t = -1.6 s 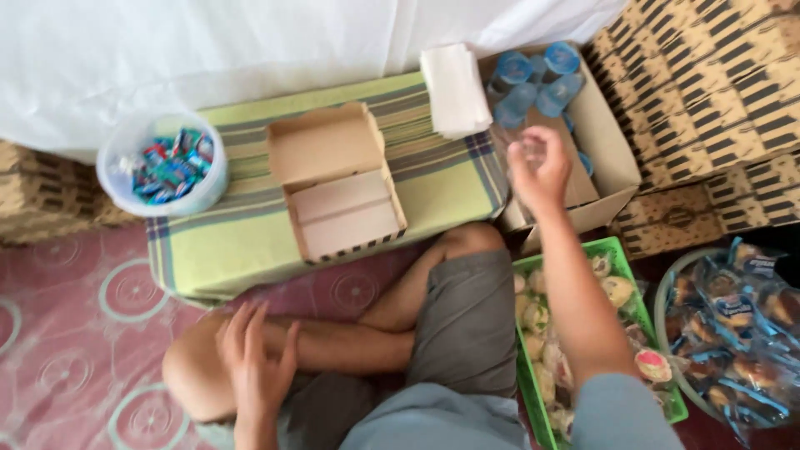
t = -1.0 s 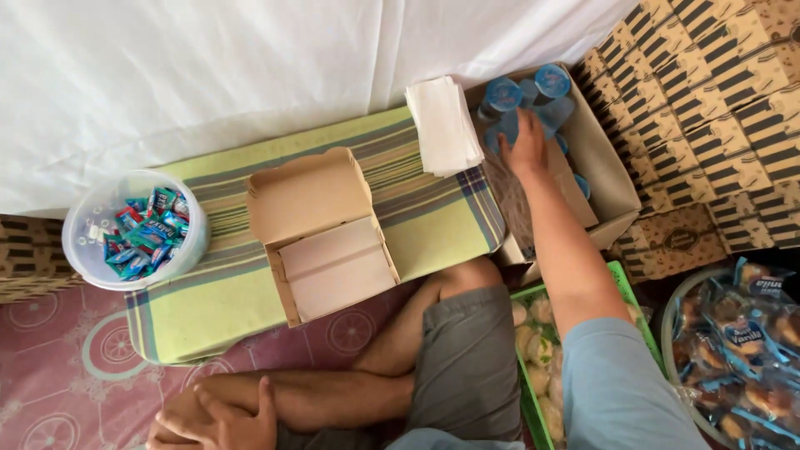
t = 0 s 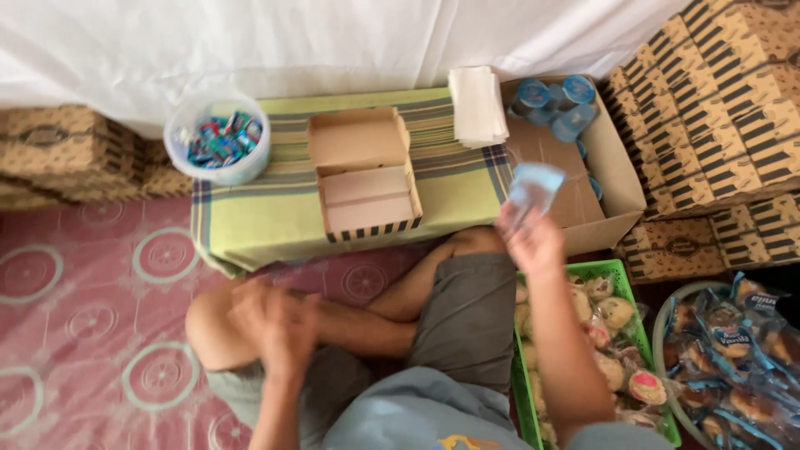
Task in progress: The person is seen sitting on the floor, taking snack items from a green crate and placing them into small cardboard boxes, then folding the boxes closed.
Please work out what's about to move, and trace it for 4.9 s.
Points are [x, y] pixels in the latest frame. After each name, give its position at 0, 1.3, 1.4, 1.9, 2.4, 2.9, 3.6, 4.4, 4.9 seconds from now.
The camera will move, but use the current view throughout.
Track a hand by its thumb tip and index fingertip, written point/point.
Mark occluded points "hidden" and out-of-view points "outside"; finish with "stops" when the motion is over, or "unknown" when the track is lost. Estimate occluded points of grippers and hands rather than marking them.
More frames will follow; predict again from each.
clear water cup with blue lid: [532, 194] [372, 327] [374, 318] [339, 171] [317, 187] [313, 189] [322, 185] stops
thin clear straw: hidden hidden hidden hidden hidden hidden hidden [534, 167] [441, 130]
left hand: [314, 298]/[288, 279] [393, 346]/[369, 295] [371, 341]/[342, 281] [341, 241]/[285, 181] [344, 230]/[299, 187] [345, 230]/[295, 186] [342, 234]/[299, 191] [344, 232]/[297, 195] [340, 236]/[299, 197]
right hand: [534, 212]/[526, 192] [376, 356]/[376, 337] [367, 344]/[374, 306] [320, 177]/[348, 148] [315, 198]/[329, 169] [317, 197]/[327, 173] [450, 144]/[457, 127] [542, 174]/[542, 173] [471, 148]/[465, 143]

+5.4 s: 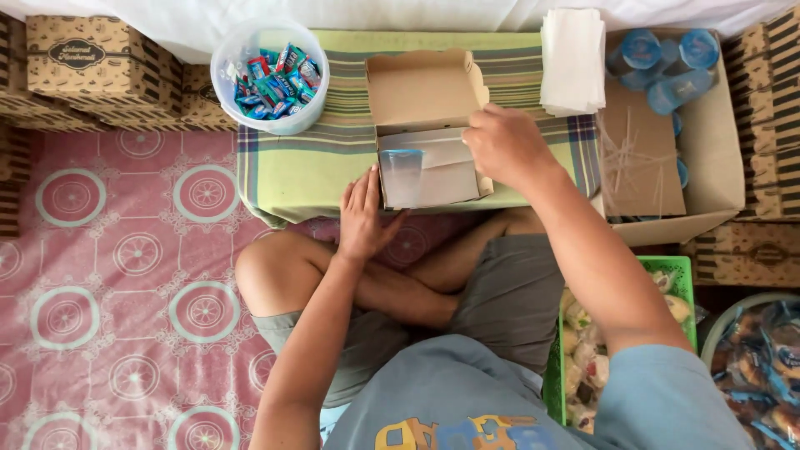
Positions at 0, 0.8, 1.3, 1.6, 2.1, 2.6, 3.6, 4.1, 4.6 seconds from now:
blue Susu Vanila bun packet: outside outside outside outside outside outside [456, 270] [421, 261] [419, 257]
left hand: [410, 212]/[375, 166] [408, 208]/[377, 164] [410, 209]/[380, 163] [414, 209]/[386, 159] [403, 210]/[374, 169] [401, 215]/[380, 174] [449, 281]/[444, 255] [416, 258]/[411, 260] [413, 255]/[408, 263]
right hand: [469, 142]/[473, 150] [450, 129]/[460, 134] [569, 154]/[582, 140] [654, 234]/[664, 230] outside outside [440, 295]/[475, 251] [433, 257]/[432, 244] [459, 235]/[456, 230]

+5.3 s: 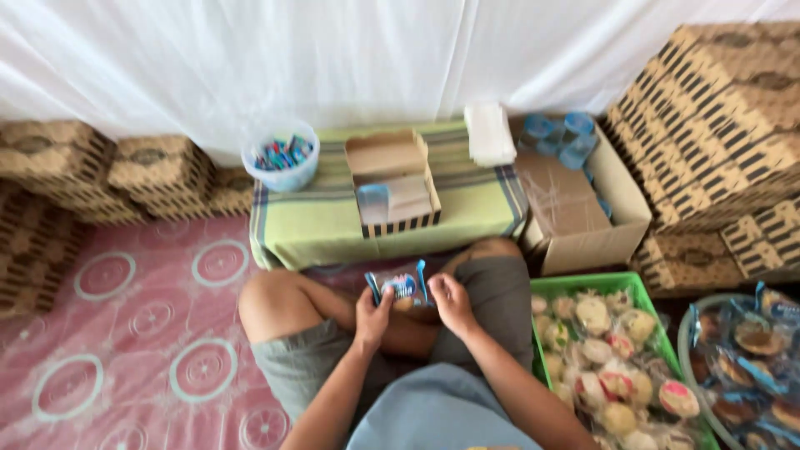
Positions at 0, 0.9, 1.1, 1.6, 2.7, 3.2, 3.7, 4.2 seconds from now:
blue Susu Vanila bun packet: [399, 288] [407, 283] [397, 280] [399, 281] [417, 275] [406, 288] [414, 300] [408, 302]
left hand: [393, 286]/[391, 294] [403, 293]/[398, 291] [394, 289]/[388, 290] [395, 291]/[390, 287] [390, 295]/[388, 291] [379, 283]/[379, 276] [383, 290]/[384, 290] [379, 289]/[380, 289]

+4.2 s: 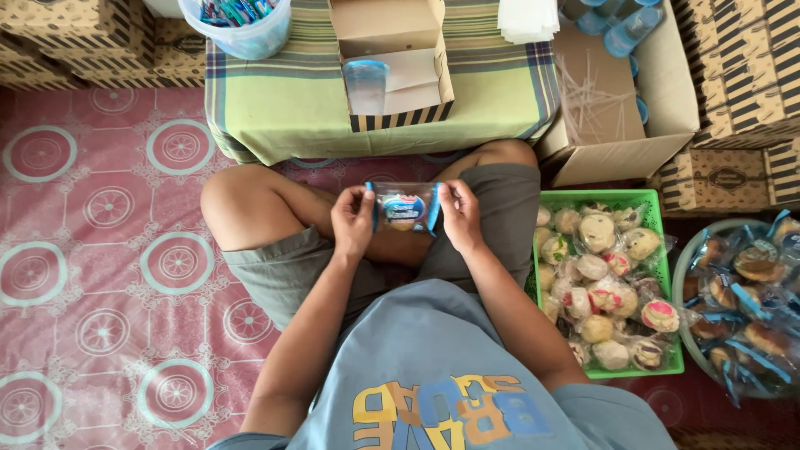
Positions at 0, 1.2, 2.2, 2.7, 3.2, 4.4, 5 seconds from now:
blue Susu Vanila bun packet: [402, 207] [415, 190] [405, 210] [409, 211] [422, 200] [410, 176] [408, 197]
left hand: [371, 192]/[372, 192] [383, 202]/[382, 198] [380, 196]/[379, 194] [377, 194]/[376, 193] [397, 218]/[394, 199] [380, 198]/[375, 183] [380, 195]/[381, 196]
right hand: [441, 188]/[436, 190] [446, 186]/[446, 182] [430, 194]/[431, 185] [443, 187]/[439, 191] [455, 179]/[448, 186] [444, 188]/[450, 177] [435, 187]/[431, 192]

